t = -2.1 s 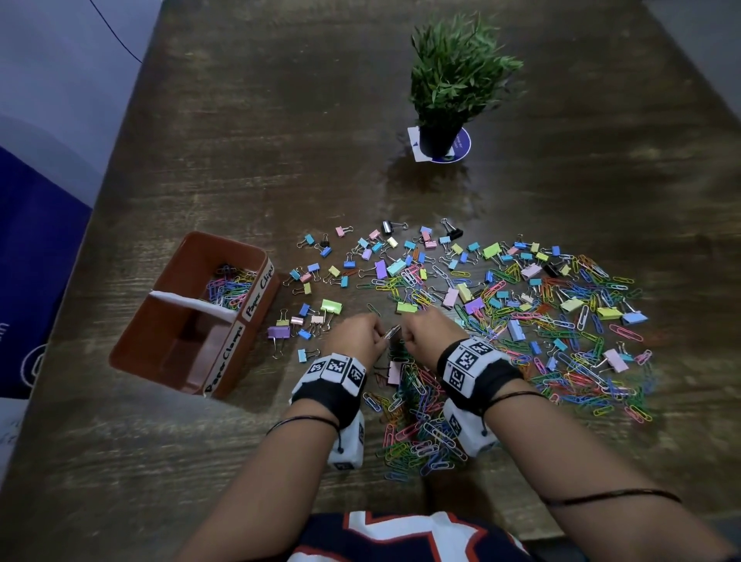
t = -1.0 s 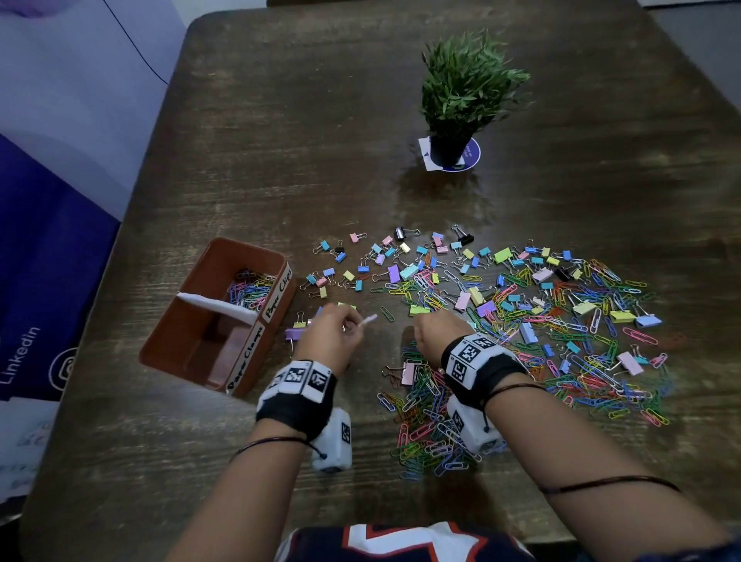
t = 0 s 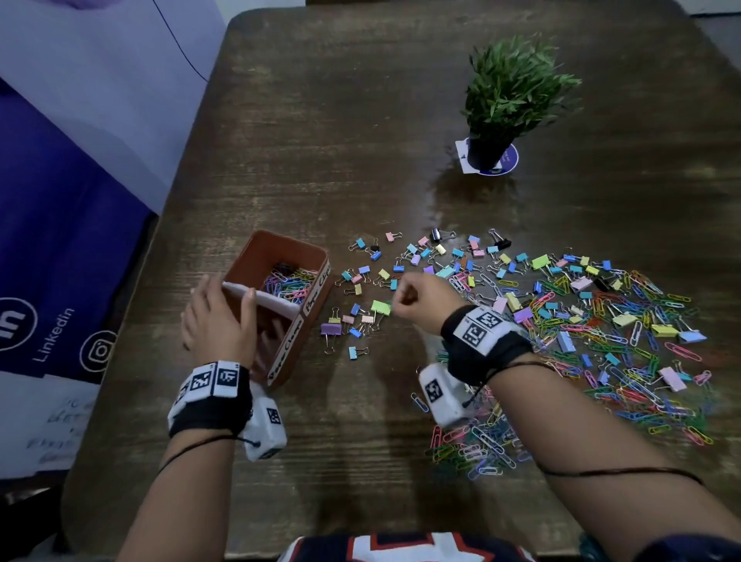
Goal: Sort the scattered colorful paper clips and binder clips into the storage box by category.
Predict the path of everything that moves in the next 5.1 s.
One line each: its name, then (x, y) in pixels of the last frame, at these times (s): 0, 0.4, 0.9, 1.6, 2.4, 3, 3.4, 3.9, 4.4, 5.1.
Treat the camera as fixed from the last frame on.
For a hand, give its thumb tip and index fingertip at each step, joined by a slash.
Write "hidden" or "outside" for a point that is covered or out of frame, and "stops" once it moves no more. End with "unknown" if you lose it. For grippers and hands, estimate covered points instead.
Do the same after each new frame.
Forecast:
green paper clip: hidden hidden hidden hidden hidden hidden (406, 312) (287, 259) hidden hidden
left hand: (248, 291)/(218, 276) (260, 297)/(223, 280) (267, 291)/(226, 267) (420, 325)/(433, 305) (413, 300)/(412, 294) (409, 312)/(405, 302) (401, 312)/(400, 306) (281, 261)/(280, 254) (254, 280)/(230, 266) (253, 297)/(226, 274)
right hand: (396, 307)/(399, 306) (299, 271)/(293, 262) (400, 277)/(391, 276) (443, 299)/(440, 299) (458, 302)/(456, 302) (459, 300)/(455, 302) (455, 319)/(455, 322) (434, 308)/(435, 309) (411, 313)/(415, 314) (284, 279)/(279, 262)

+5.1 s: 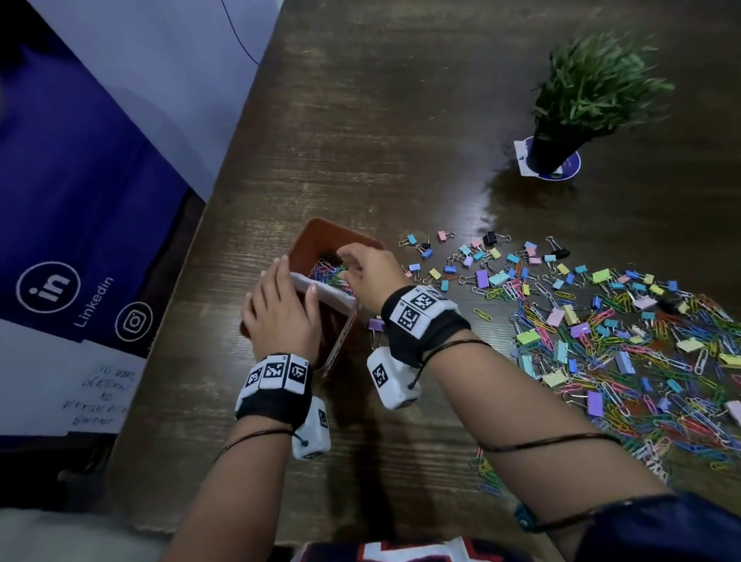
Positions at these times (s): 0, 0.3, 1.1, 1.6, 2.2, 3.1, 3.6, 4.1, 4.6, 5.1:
yellow paper clip: hidden hidden hidden hidden hidden hidden (492, 328) (490, 323) (474, 312) (366, 267)
left hand: (310, 286)/(284, 260) (312, 286)/(283, 261) (454, 291)/(455, 270) (458, 288)/(448, 277) (461, 313)/(454, 304) (473, 318)/(461, 305) (408, 264)/(408, 260) (343, 257)/(334, 253) (315, 270)/(282, 256) (306, 285)/(264, 265)
right hand: (343, 270)/(338, 253) (405, 263)/(393, 260) (484, 320)/(478, 300) (506, 318)/(502, 315) (510, 317)/(503, 310) (509, 334)/(505, 325) (506, 330)/(499, 332) (500, 328)/(495, 328) (481, 317)/(477, 316) (376, 271)/(372, 269)

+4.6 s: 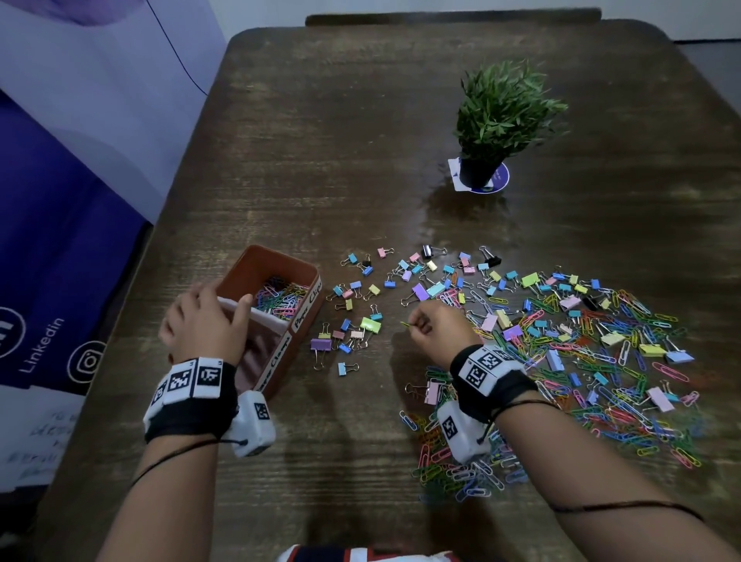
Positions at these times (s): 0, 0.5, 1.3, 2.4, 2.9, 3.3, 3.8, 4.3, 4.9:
yellow paper clip: (408, 324) (294, 289) hidden hidden hidden hidden hidden hidden hidden
yellow-green paper clip: (435, 317) (435, 317) (435, 317) (435, 317) (431, 328) (419, 342) (398, 333) (257, 280) hidden
white paper clip: hidden hidden hidden (446, 302) (450, 310) (454, 316) (437, 315) (417, 318) (343, 295)
left hand: (245, 296)/(214, 285) (238, 311)/(196, 295) (283, 305)/(252, 266) (437, 316)/(433, 299) (418, 323)/(418, 317) (409, 343)/(410, 336) (392, 334)/(389, 332) (260, 286)/(255, 288) (241, 306)/(208, 288)
right hand: (414, 329)/(410, 328) (304, 293)/(299, 291) (369, 295)/(358, 295) (454, 302)/(453, 303) (448, 319)/(444, 315) (467, 319)/(464, 322) (448, 318)/(447, 320) (425, 321)/(426, 322) (348, 299)/(348, 302)

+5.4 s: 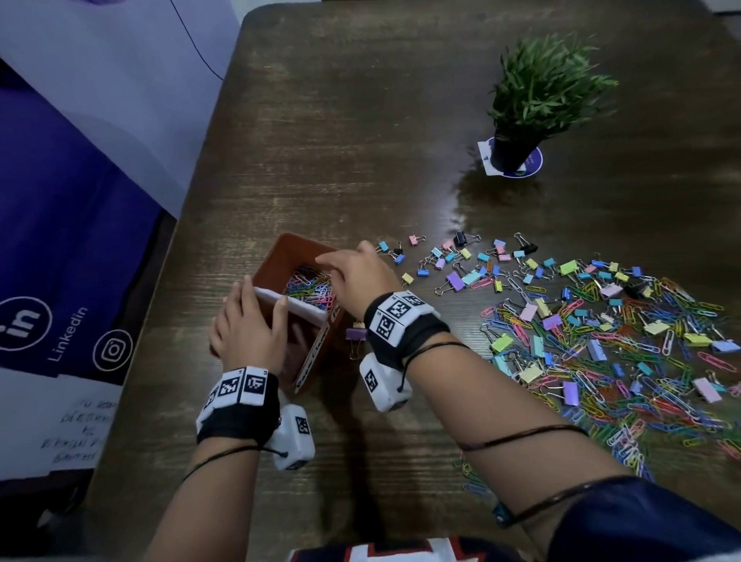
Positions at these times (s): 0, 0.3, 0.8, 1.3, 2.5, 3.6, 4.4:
pink paper clip: hidden hidden hidden hidden (479, 255) (481, 266) (389, 233)
left hand: (281, 296)/(243, 275) (285, 293)/(244, 275) (429, 284)/(433, 274) (484, 288)/(480, 274) (473, 253)/(472, 256) (477, 268)/(474, 270) (387, 243)/(387, 242)
right hand: (338, 268)/(316, 257) (397, 282)/(383, 275) (522, 295)/(511, 293) (524, 279)/(522, 283) (514, 270)/(500, 266) (505, 270)/(491, 256) (506, 265)/(505, 265)

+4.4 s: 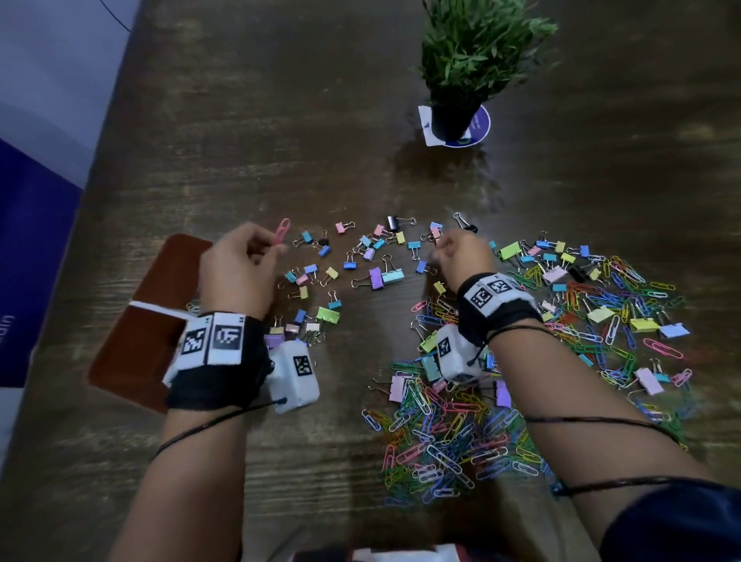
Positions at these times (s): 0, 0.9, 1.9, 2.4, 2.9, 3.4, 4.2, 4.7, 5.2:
pink paper clip: (281, 231) (219, 272) hidden hidden hidden hidden hidden hidden hidden
small dark paper clip: hidden hidden (447, 257) (342, 270) (200, 288) (201, 283) hidden hidden hidden
left hand: (280, 243)/(280, 242) (208, 273)/(201, 266) (234, 273)/(224, 259) (241, 279)/(224, 260) (157, 308)/(107, 293) (157, 309)/(112, 295) (329, 292)/(332, 277) (418, 303)/(413, 297) (414, 305)/(415, 306)
right hand: (439, 252)/(437, 253) (455, 260)/(465, 247) (456, 262)/(454, 250) (424, 257)/(430, 264) (205, 285)/(207, 290) (207, 277)/(203, 277) (410, 295)/(399, 294) (464, 284)/(465, 282) (468, 285)/(470, 293)

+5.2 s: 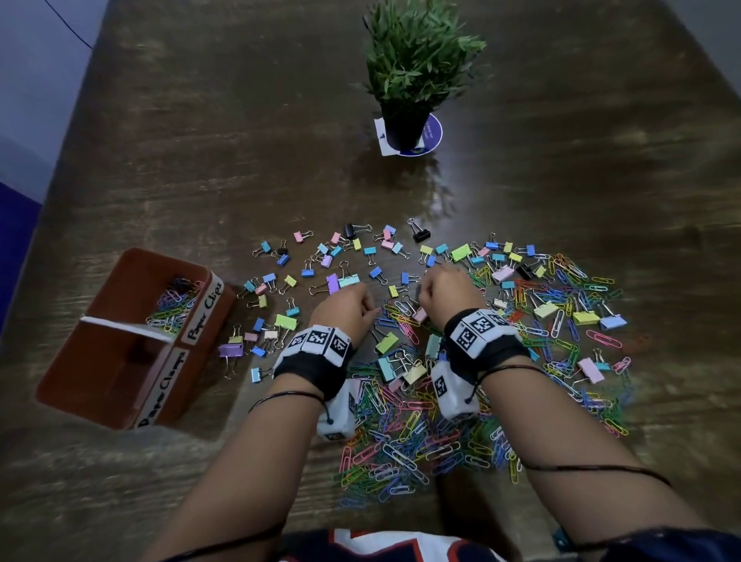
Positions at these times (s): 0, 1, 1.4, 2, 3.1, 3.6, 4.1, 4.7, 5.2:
large yellow paper clip: hidden hidden hidden (369, 308) (283, 302) (139, 290) hidden hidden hidden
left hand: (370, 308)/(370, 309) (389, 325)/(393, 319) (380, 330)/(378, 330) (320, 304)/(326, 296) (103, 322)/(68, 305) (111, 332)/(72, 310) (107, 331)/(71, 309) (265, 307)/(261, 295) (379, 315)/(364, 318)
right hand: (421, 287)/(424, 295) (412, 336)/(419, 333) (412, 339)/(424, 334) (384, 318)/(385, 326) (295, 307)/(296, 314) (155, 295)/(161, 295) (186, 295)/(172, 293) (360, 310)/(359, 310) (401, 328)/(410, 324)

